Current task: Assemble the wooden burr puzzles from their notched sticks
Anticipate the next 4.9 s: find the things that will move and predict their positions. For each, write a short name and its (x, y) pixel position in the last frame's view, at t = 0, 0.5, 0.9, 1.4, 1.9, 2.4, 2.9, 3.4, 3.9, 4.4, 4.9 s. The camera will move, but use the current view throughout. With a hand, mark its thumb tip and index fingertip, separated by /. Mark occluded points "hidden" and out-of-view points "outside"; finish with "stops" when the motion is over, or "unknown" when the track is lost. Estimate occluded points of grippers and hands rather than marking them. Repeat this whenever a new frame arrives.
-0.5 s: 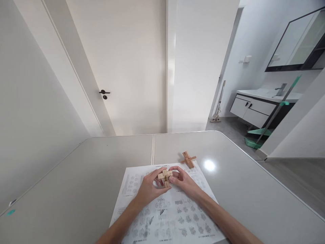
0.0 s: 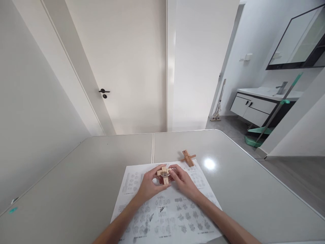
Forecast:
light wooden burr puzzle: (164, 174) (164, 177) (165, 176) (179, 159) stops
brown notched wooden stick: (188, 158) (188, 158) (188, 158) (188, 158) (188, 158) (188, 158) (189, 156) (163, 169) (162, 171) (164, 172) (164, 173)
brown notched wooden stick: (189, 158) (189, 158) (189, 158) (189, 158) (189, 158) (189, 158) (190, 155) (165, 171) (160, 174) stops
brown slotted wooden stick: (188, 158) (188, 158) (188, 158) (188, 158) (188, 158) (188, 158) (189, 156) (163, 174) (163, 176) (165, 178) (165, 179)
left hand: (170, 185)/(167, 166) (172, 188)/(170, 169) (170, 187)/(168, 168) (164, 173)/(164, 165) (164, 173)/(164, 181) (164, 172)/(166, 183) (164, 172)/(165, 183) (160, 172)/(165, 164) (166, 182)/(164, 163) (166, 185)/(165, 163) (167, 186)/(165, 163)
right hand: (171, 171)/(167, 170) (171, 172)/(173, 182) (170, 170)/(173, 186) (179, 161)/(176, 167) (172, 169)/(175, 174) (184, 157)/(182, 165) (187, 157)/(186, 163) (166, 179)/(173, 190) (172, 169)/(172, 183) (171, 170)/(174, 181) (171, 170)/(171, 181)

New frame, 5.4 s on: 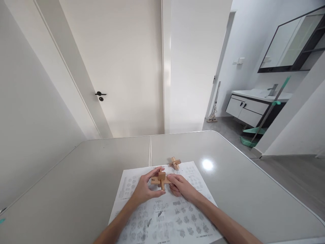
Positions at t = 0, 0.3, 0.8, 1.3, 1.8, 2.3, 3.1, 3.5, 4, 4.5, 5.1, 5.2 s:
brown notched wooden stick: (162, 178) (162, 180) (163, 182) (145, 167) (142, 169) (142, 171) (136, 175) stops
brown notched wooden stick: (159, 180) (157, 181) (161, 174) (164, 169) (163, 169) (163, 170) (157, 174) (161, 174) stops
brown slotted wooden stick: (162, 184) (163, 184) (166, 172) (167, 170) (167, 171) (167, 171) (164, 176) (171, 176) stops
left hand: (166, 194)/(164, 168) (167, 194)/(164, 167) (165, 184)/(166, 179) (148, 165)/(148, 164) (143, 168)/(143, 169) (138, 171)/(140, 168) (155, 170)/(157, 177) stops
right hand: (167, 175)/(170, 185) (168, 175)/(166, 185) (170, 171)/(171, 181) (173, 168)/(174, 179) (172, 168)/(174, 179) (172, 169)/(174, 180) (170, 174)/(164, 173) (172, 172)/(169, 171) (172, 172)/(168, 170) stops

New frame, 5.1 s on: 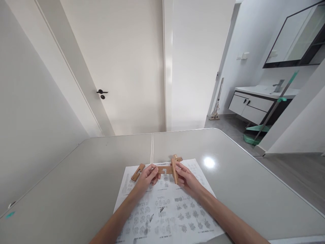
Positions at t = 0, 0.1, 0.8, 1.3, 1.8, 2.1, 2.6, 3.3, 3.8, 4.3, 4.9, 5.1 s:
brown notched wooden stick: (165, 169) (164, 169) (165, 173) (163, 174) (161, 173) (158, 175) (158, 184) (143, 172) (142, 171) (142, 171) (139, 170) (139, 169)
brown slotted wooden stick: (174, 171) (174, 172) (174, 173) (173, 174) (171, 174) (170, 178) (162, 181) (146, 170) (145, 170) (146, 170) (142, 169) (142, 169)
left hand: (158, 168)/(157, 174) (158, 167)/(157, 174) (163, 173)/(162, 180) (161, 174)/(161, 180) (158, 173)/(159, 174) (158, 179)/(159, 175) (165, 185)/(167, 175) (151, 177)/(149, 165) (150, 176)/(147, 162) (148, 174)/(150, 164) (143, 170)/(145, 164) (143, 170)/(144, 163)
right hand: (175, 167)/(171, 165) (175, 167)/(170, 165) (174, 168)/(168, 168) (173, 169)/(167, 169) (172, 169)/(169, 169) (169, 173)/(168, 167) (167, 178)/(165, 176) (168, 178)/(167, 179) stops

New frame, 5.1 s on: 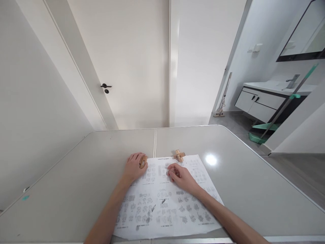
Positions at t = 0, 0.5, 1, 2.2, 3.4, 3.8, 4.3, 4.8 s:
light wooden burr puzzle: (179, 155) (179, 155) (178, 157) (165, 167) (167, 167) (165, 164) (170, 167) (166, 166)
left hand: (146, 163)/(146, 156) (150, 160)/(152, 158) (162, 171)/(165, 172) (166, 175)/(166, 160) (170, 177)/(168, 161) (167, 170)/(165, 158) (170, 167)/(172, 162) (158, 157)/(164, 157)
right hand: (170, 171)/(169, 173) (174, 165)/(173, 156) (175, 164)/(176, 158) (168, 172)/(171, 179) (171, 171)/(167, 169) (168, 172)/(169, 159) (170, 174)/(169, 161) (166, 180)/(168, 164)

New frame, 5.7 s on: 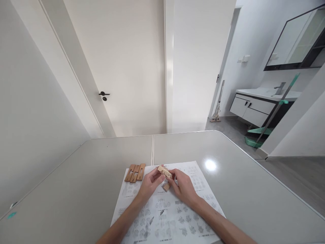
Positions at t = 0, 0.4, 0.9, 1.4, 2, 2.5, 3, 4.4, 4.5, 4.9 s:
light wooden burr puzzle: (165, 174) (166, 174) (168, 179) (168, 184) (168, 185) (169, 185) (170, 185) (123, 200) stops
left hand: (165, 175)/(165, 165) (167, 178)/(164, 165) (166, 182)/(164, 168) (165, 197)/(171, 175) (175, 201)/(173, 174) (175, 200)/(172, 174) (177, 200)/(173, 174) (133, 195)/(126, 183) (129, 188)/(121, 179) (139, 177)/(133, 169)
right hand: (169, 177)/(168, 176) (172, 170)/(169, 173) (179, 168)/(183, 177) (178, 178)/(184, 182) (172, 174)/(172, 177) (173, 173)/(173, 178) (175, 173)/(174, 177) (174, 176)/(174, 180) stops

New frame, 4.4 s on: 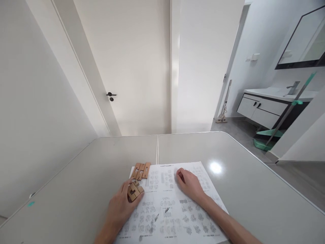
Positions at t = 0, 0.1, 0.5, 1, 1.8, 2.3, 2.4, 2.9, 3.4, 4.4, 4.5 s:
brown notched wooden stick: (136, 170) (136, 170) (137, 167) (139, 166) (145, 163) (155, 165) (158, 166) (164, 169) stops
brown notched wooden stick: (141, 171) (141, 171) (141, 171) (142, 168) (148, 165) (158, 169) (162, 171) (168, 176) (169, 176) (171, 182) (171, 182)
brown slotted wooden stick: (146, 170) (146, 170) (147, 170) (147, 170) (151, 169) (162, 175) (166, 177) (173, 177) (174, 176) (177, 170) (178, 170)
left hand: (139, 191)/(132, 179) (135, 184)/(128, 175) (144, 174)/(139, 167) (145, 168)/(139, 163) (150, 167)/(144, 163) (161, 172)/(155, 165) (165, 173)/(159, 165) (166, 172)/(162, 173) (164, 171)/(162, 176) (165, 173)/(163, 175) (165, 172)/(162, 172)
right hand: (179, 175)/(179, 179) (179, 175)/(179, 179) (179, 175)/(179, 179) (179, 175)/(180, 179) (180, 175)/(179, 178) (179, 175)/(178, 178) (179, 174)/(178, 178) (170, 187)/(171, 170) (172, 183)/(175, 167) (176, 172)/(182, 162) (176, 172)/(182, 162)

